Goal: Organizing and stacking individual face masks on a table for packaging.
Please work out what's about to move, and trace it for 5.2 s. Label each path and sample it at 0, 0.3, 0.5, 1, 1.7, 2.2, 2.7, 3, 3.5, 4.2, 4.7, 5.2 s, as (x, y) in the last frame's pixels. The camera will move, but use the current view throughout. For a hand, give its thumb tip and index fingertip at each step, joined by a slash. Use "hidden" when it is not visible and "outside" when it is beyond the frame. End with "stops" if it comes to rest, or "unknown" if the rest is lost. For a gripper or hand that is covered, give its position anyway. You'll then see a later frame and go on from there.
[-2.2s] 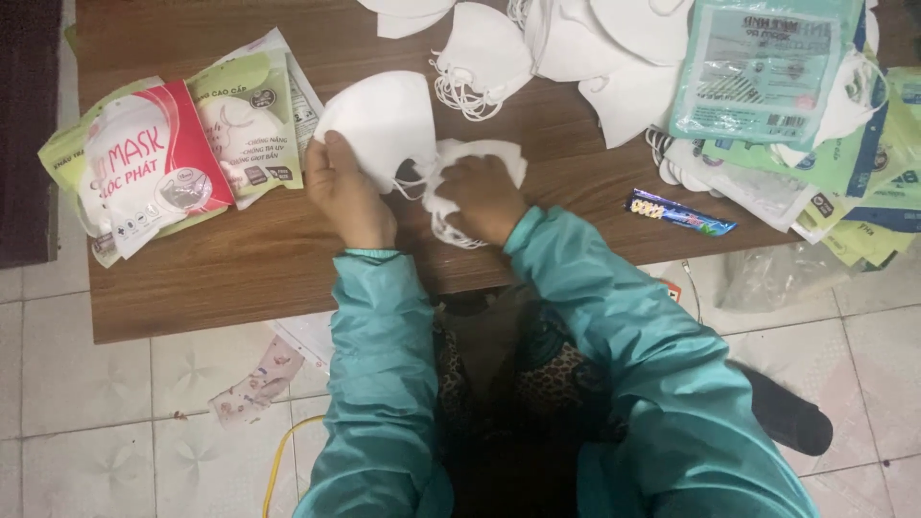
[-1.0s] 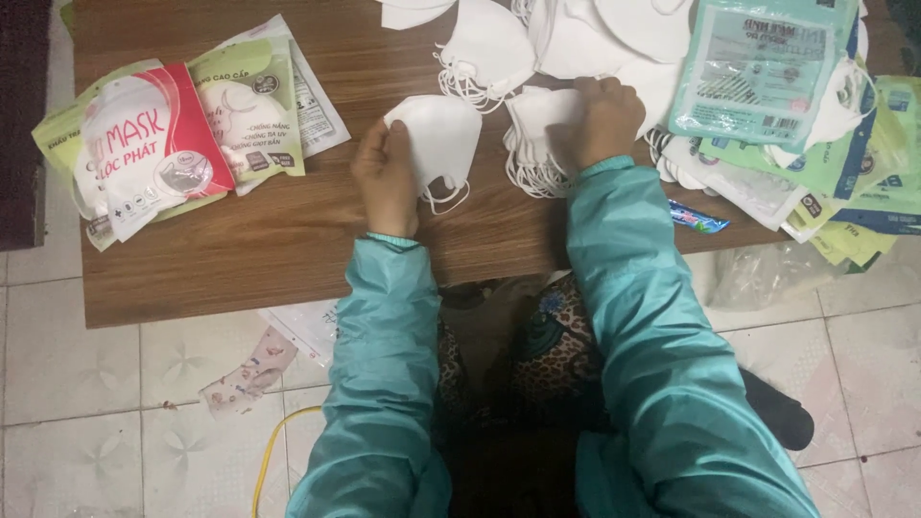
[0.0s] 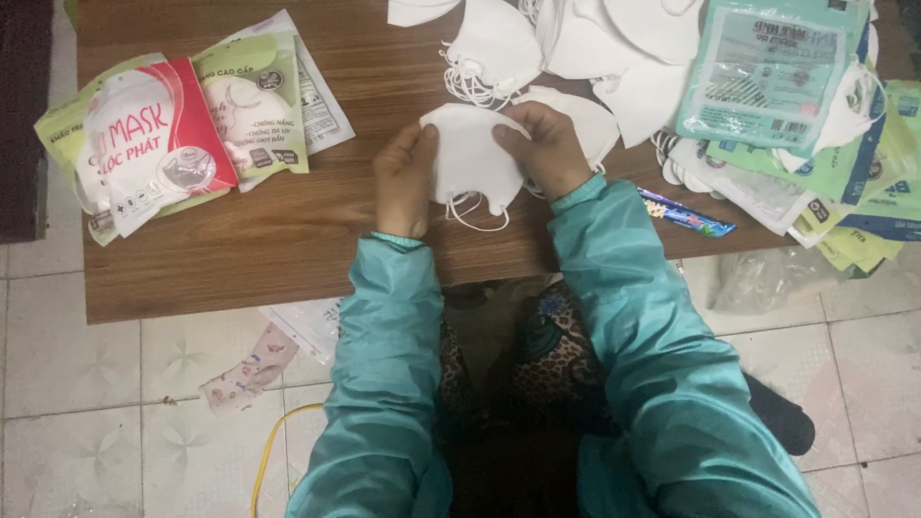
white face mask: (478, 151) (475, 151) (463, 149) (467, 152) (450, 144) hidden hidden hidden hidden hidden hidden hidden
white face mask: hidden hidden (553, 125) (556, 128) (518, 133) (482, 151) (464, 150) (464, 153) (464, 154) (447, 149) hidden hidden
white face mask: hidden hidden hidden hidden hidden (565, 127) (565, 127) (565, 127) (559, 128) (514, 142) (484, 158) (475, 160)
right hand: (499, 134)/(499, 128) (501, 130)/(499, 125) (550, 117)/(560, 104) (548, 152)/(584, 95) (550, 106)/(551, 99) (507, 128)/(508, 118) (539, 113)/(545, 104) (550, 144)/(580, 93) (574, 118)/(578, 95) (531, 115)/(532, 110) (494, 135)/(496, 128) (491, 146)/(499, 128)

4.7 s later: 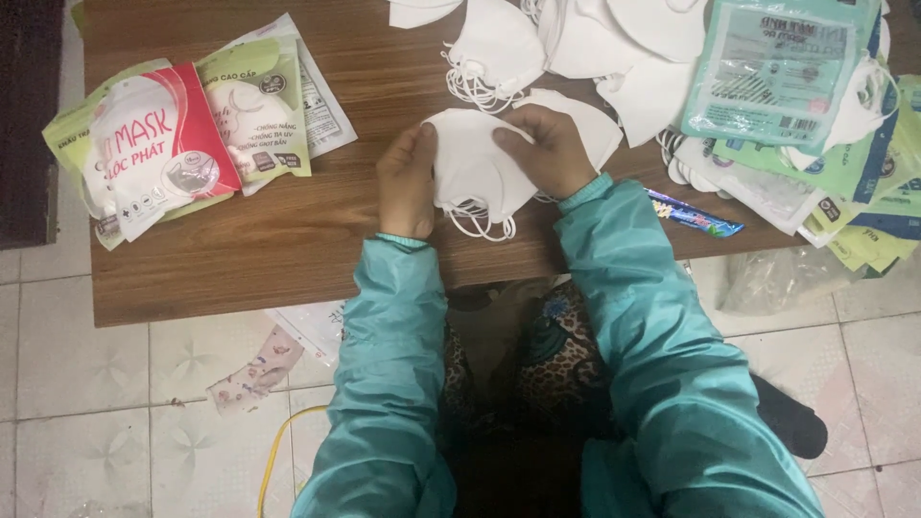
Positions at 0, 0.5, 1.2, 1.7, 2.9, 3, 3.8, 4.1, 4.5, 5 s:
left hand: (424, 133)/(433, 124) (412, 130)/(422, 121) (418, 136)/(425, 123) (447, 129)/(416, 96) (460, 146)/(461, 135) (459, 147)/(461, 136) (457, 144)/(458, 135) (457, 144)/(458, 135) (456, 145)/(460, 135) (457, 124)/(449, 131)
right hand: (494, 136)/(496, 129) (491, 146)/(500, 128) (499, 131)/(503, 134) (484, 143)/(489, 120) (541, 152)/(577, 74) (540, 152)/(578, 74) (538, 153)/(576, 84) (536, 154)/(574, 87) (545, 149)/(572, 87) (542, 117)/(542, 108)

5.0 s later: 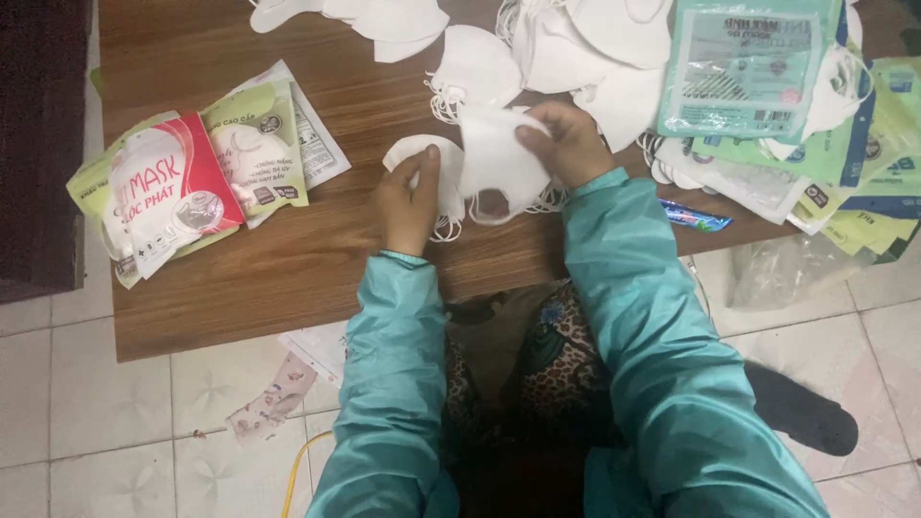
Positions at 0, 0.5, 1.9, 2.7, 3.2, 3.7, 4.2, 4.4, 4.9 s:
stack of white face masks: (433, 174) (446, 176) (445, 179) (454, 176) (453, 177) (454, 175) (449, 177) (451, 182) (444, 176)
white face mask: (501, 155) (468, 164) (427, 148) hidden hidden hidden hidden hidden hidden
white face mask: hidden (544, 141) (479, 168) (464, 175) (461, 177) (462, 175) (451, 179) stops
white face mask: hidden hidden (540, 136) (540, 136) (526, 132) (518, 98) (487, 137) (466, 154) (496, 146)
left hand: (434, 149)/(430, 154) (432, 163)/(434, 161) (428, 163)/(435, 162) (430, 162)/(444, 170) (429, 164)/(443, 168) (425, 162)/(437, 170) (423, 160)/(435, 160) (424, 159)/(436, 159) (420, 159)/(434, 172)
right hand: (518, 134)/(517, 126) (514, 136)/(519, 129) (502, 136)/(505, 135) (523, 144)/(536, 109) (531, 153)/(544, 94) (562, 98)/(560, 91) (518, 132)/(514, 123) (496, 153)/(494, 146) (522, 139)/(503, 118)

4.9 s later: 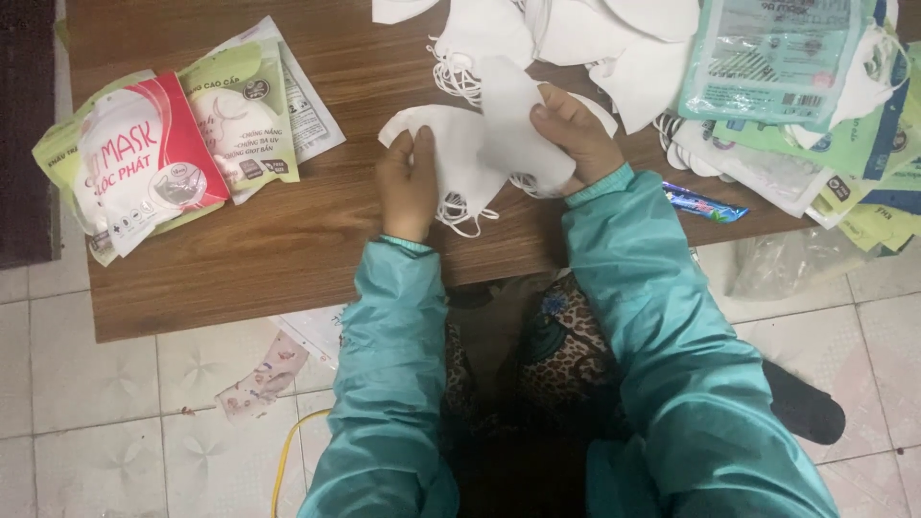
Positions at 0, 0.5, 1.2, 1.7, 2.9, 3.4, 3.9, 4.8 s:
stack of white face masks: (449, 154) (459, 158) (462, 152) (462, 154) (461, 153) (461, 154) (466, 161) (469, 162)
white face mask: (521, 127) (477, 152) (465, 153) (463, 154) (459, 153) hidden hidden hidden
white face mask: (561, 117) (561, 117) (561, 117) (561, 117) (543, 106) (484, 164) (472, 163) (467, 165)
left hand: (424, 134)/(438, 148) (425, 136)/(441, 130) (435, 137)/(448, 135) (439, 140)/(447, 135) (438, 144)/(408, 97) (432, 125)/(448, 126) (443, 144)/(444, 133) (447, 142)/(446, 136)
right hand: (537, 116)/(517, 90) (503, 135)/(499, 126) (530, 124)/(529, 115) (543, 155)/(575, 80) (555, 94)/(558, 83) (478, 165)/(493, 139) (527, 137)/(557, 83) (555, 133)/(557, 82)

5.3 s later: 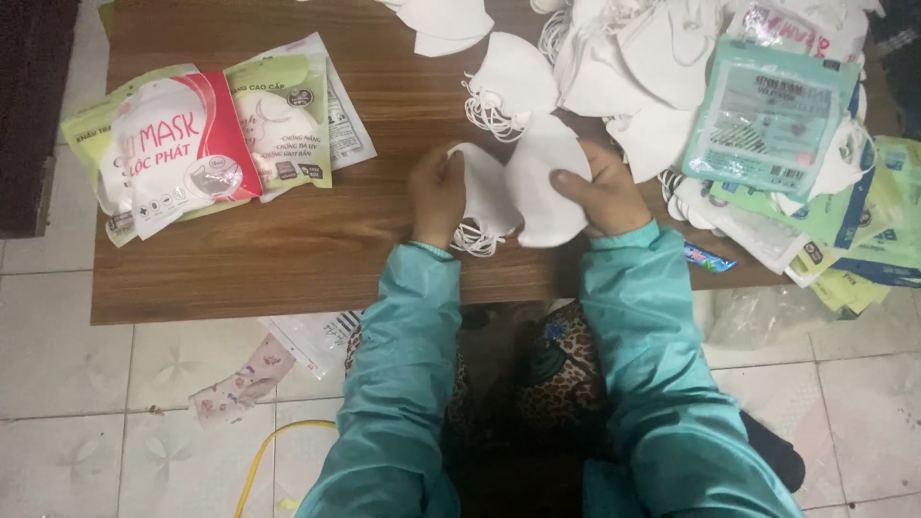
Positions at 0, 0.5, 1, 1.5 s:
stack of white face masks: (482, 191) (461, 200) (440, 180) (440, 180)
white face mask: (547, 180) (505, 203) (507, 198) (511, 190)
left hand: (456, 154)/(465, 146) (470, 164)/(475, 160) (484, 164)/(497, 188) (480, 155)/(497, 183)
right hand: (552, 179)/(557, 160) (509, 196)/(519, 192) (503, 207)/(515, 202) (518, 187)/(522, 179)

